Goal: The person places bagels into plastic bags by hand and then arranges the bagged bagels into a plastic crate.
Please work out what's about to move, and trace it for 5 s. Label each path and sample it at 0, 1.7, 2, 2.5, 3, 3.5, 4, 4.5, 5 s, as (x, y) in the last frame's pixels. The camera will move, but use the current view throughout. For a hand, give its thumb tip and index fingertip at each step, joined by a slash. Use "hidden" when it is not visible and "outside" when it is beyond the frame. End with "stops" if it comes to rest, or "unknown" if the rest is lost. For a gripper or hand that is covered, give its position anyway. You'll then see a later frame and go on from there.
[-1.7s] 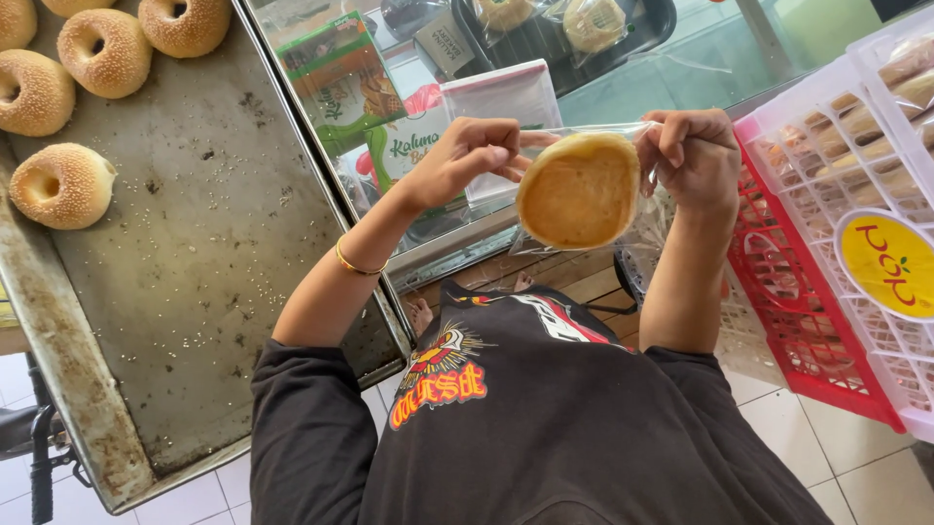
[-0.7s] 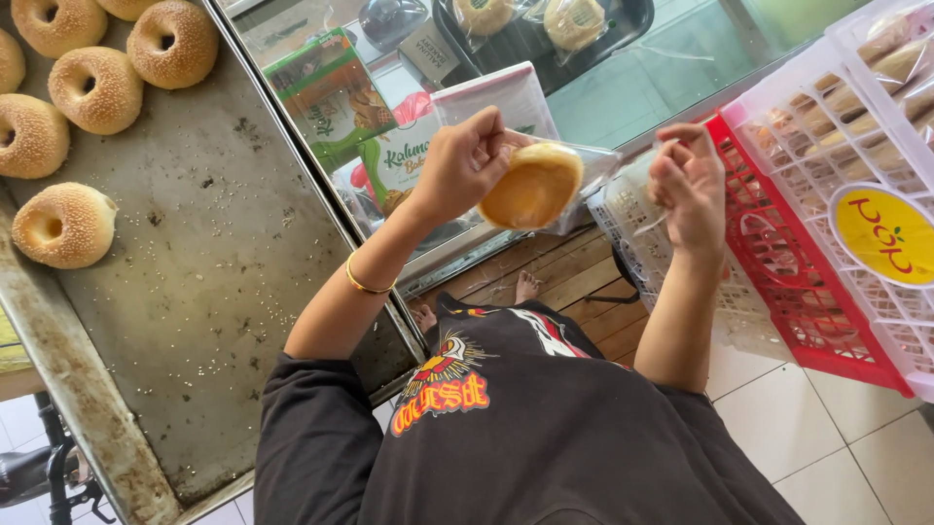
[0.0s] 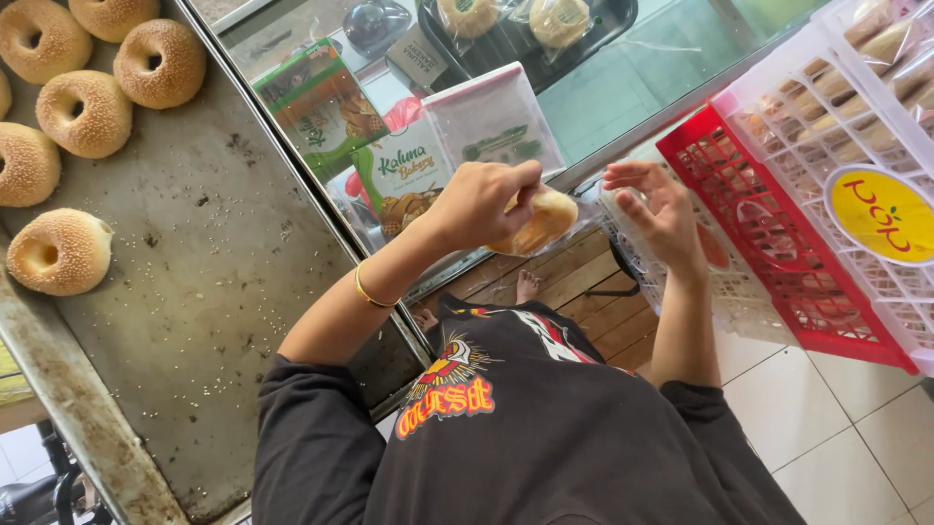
clear plastic bag: hidden hidden hidden (519, 121) (531, 119) (557, 108) (645, 87) (578, 102) (577, 145)
left hand: (527, 203)/(525, 192) (545, 234)/(567, 197) (530, 231)/(535, 191) (526, 209)/(518, 171) (529, 207)/(519, 178) (527, 207)/(520, 177) (553, 131)/(514, 96) (529, 98)/(540, 99) (557, 160)/(530, 140)

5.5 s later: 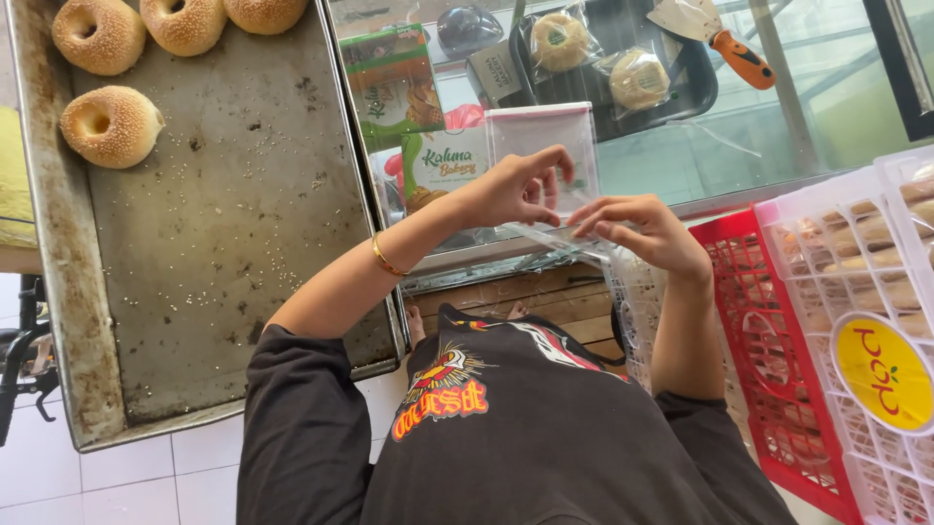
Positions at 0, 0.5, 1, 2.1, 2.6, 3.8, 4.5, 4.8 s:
sesame bagel: (111, 127) (111, 127) (111, 127) (111, 127) (150, 112) (193, 84) (470, 161) (553, 177)
clear plastic bag: (562, 236) (580, 212) (573, 169) (141, 202) (141, 206) (305, 151) (497, 158) (542, 182)
left hand: (558, 226)/(569, 180) (573, 220)/(566, 203) (542, 183)/(565, 162) (55, 250)/(30, 203) (38, 250)/(23, 208) (213, 162)/(223, 112) (451, 144)/(490, 116) (499, 169)/(534, 150)
right hand: (599, 231)/(578, 235) (582, 219)/(616, 211) (572, 186)/(616, 187) (237, 119)/(233, 101) (200, 104)/(228, 74) (379, 38)/(370, 26) (549, 174)/(523, 77) (576, 200)/(526, 131)

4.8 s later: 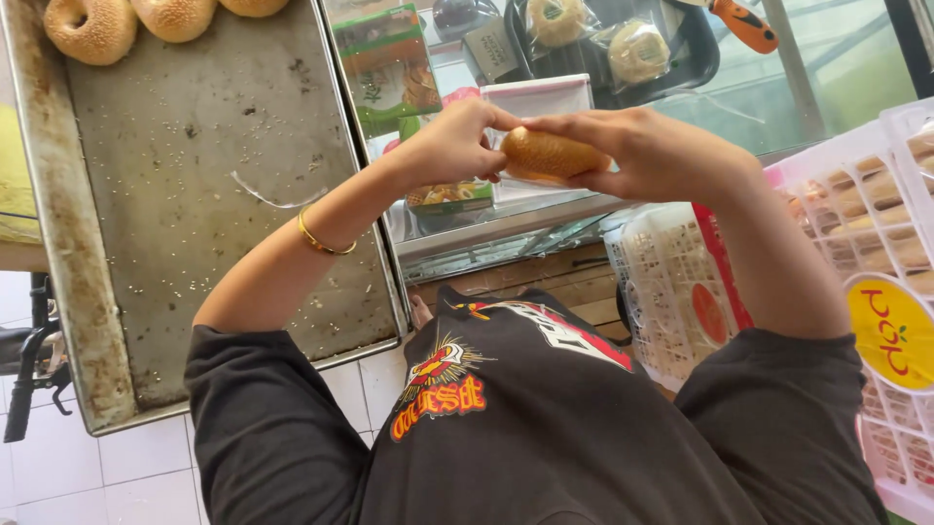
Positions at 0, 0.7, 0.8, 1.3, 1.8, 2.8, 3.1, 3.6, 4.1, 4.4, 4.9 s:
sesame bagel: (555, 155) (598, 207) (583, 230) (560, 178) (553, 184) (562, 231) (557, 233) (560, 216) (559, 201) (559, 206) (566, 212)
clear plastic bag: (543, 169) (575, 228) (556, 239) (546, 154) (534, 158) (544, 217) (541, 217) (545, 206) (546, 193) (545, 196) (553, 204)
left hand: (499, 156)/(535, 137) (547, 193)/(585, 188) (549, 200)/(582, 208) (482, 128)/(454, 66) (486, 143)/(494, 98) (525, 163)/(530, 130) (529, 168)/(535, 129) (522, 164)/(522, 129) (497, 149)/(518, 137) (493, 151)/(515, 139) (501, 155)/(523, 142)
right hand: (578, 186)/(526, 116) (594, 182)/(571, 137) (580, 216)/(541, 153) (573, 164)/(564, 138) (572, 170)/(565, 133) (536, 140)/(541, 121) (549, 126)/(548, 123) (623, 67)/(617, 73) (759, 65)/(769, 38) (610, 159)/(567, 146) (617, 159)/(589, 148)

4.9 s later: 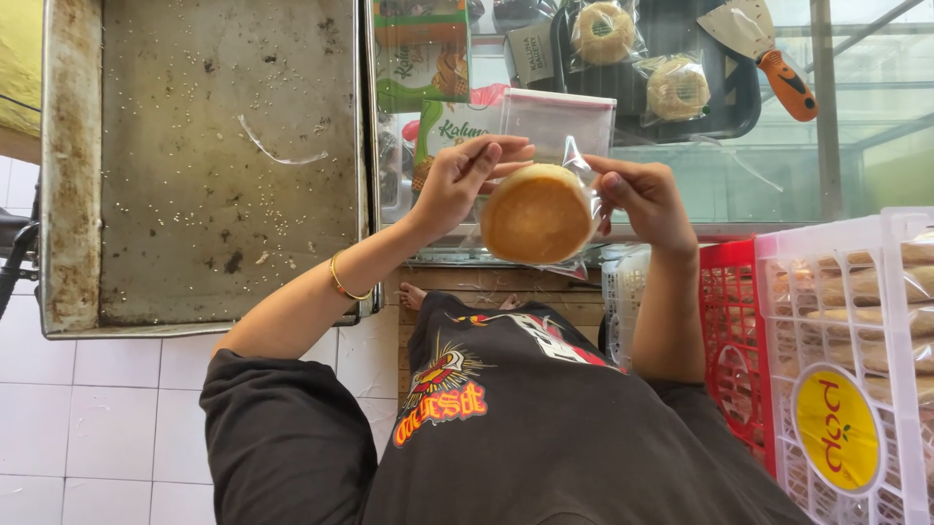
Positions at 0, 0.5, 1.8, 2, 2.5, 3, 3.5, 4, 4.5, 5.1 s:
sesame bagel: (537, 214) (546, 229) (557, 223) (549, 218) (520, 214) (530, 249) (710, 309) outside (828, 361) outside
clear plastic bag: (540, 207) (546, 220) (556, 217) (549, 214) (521, 210) (533, 248) (707, 311) outside (837, 359) outside
left hand: (495, 147)/(522, 139) (502, 166)/(530, 147) (479, 164)/(481, 177) (497, 172)/(466, 167) (491, 178)/(456, 174) (542, 225)/(521, 206) (710, 208)/(763, 154) (762, 333)/(796, 294) (761, 374)/(822, 339) (800, 296)/(865, 271)
right hand: (612, 175)/(588, 159) (618, 192)/(599, 169) (629, 174)/(645, 199) (626, 182)/(637, 197) (576, 204)/(580, 176) (554, 270)/(553, 226) (683, 353)/(716, 316) outside (819, 340)/(893, 340) (681, 485)/(660, 469)

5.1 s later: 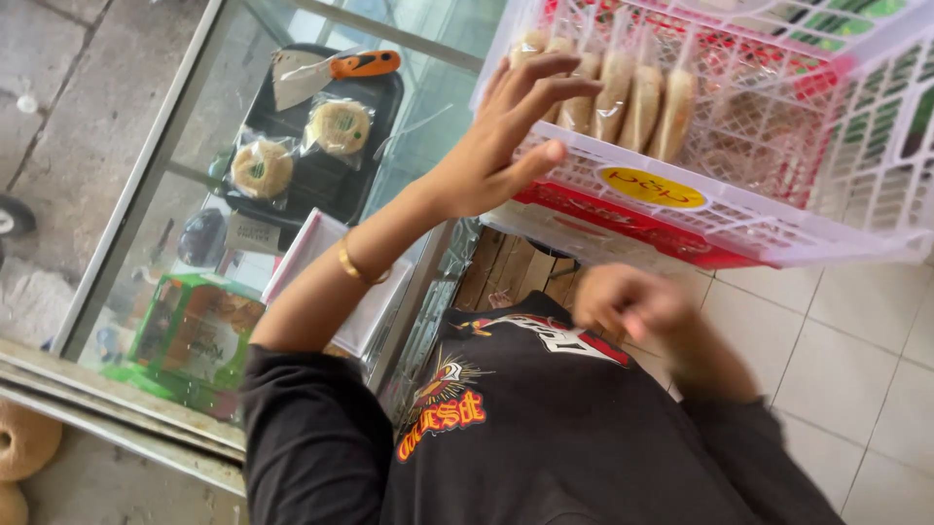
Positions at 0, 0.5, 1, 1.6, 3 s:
clear plastic bag: hidden hidden (327, 227) (364, 187) (296, 391)
left hand: (564, 148)/(589, 85) (277, 194)/(303, 131) (311, 351)/(331, 302) (340, 304)/(351, 279) (376, 323)/(367, 306)
right hand: (643, 335)/(638, 328) (504, 247)/(492, 232) (411, 176)/(429, 167) (442, 128)/(453, 134) (421, 267)/(407, 264)

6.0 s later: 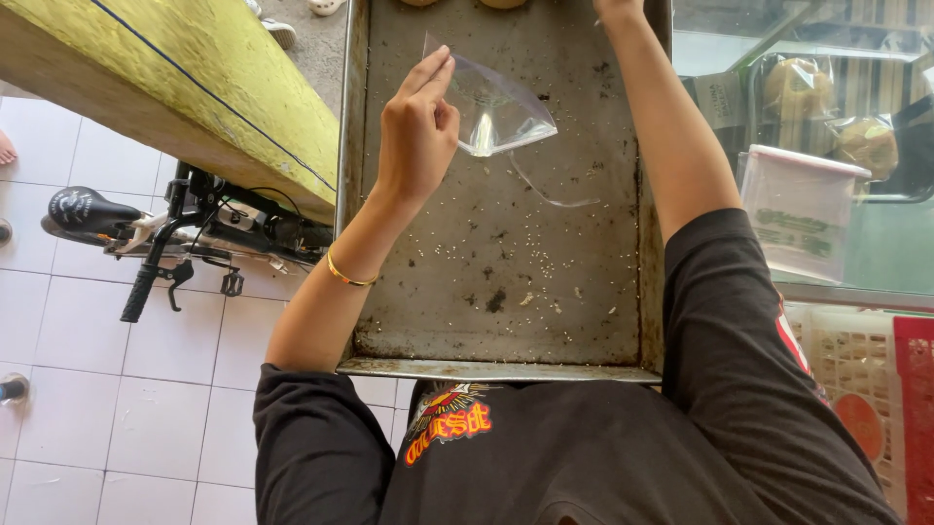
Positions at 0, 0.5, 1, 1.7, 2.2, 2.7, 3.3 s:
sesame bagel: hidden hidden (555, 44) (533, 170) (535, 191) (526, 188) (691, 175)
clear plastic bag: (493, 108) (499, 113) (514, 108) (551, 182) (541, 200) (535, 199) (683, 159)
left hand: (441, 101)/(448, 58) (445, 106)/(452, 64) (456, 115)/(470, 74) (488, 167)/(517, 130) (496, 180)/(524, 147) (492, 175)/(517, 143) (478, 141)/(511, 140)

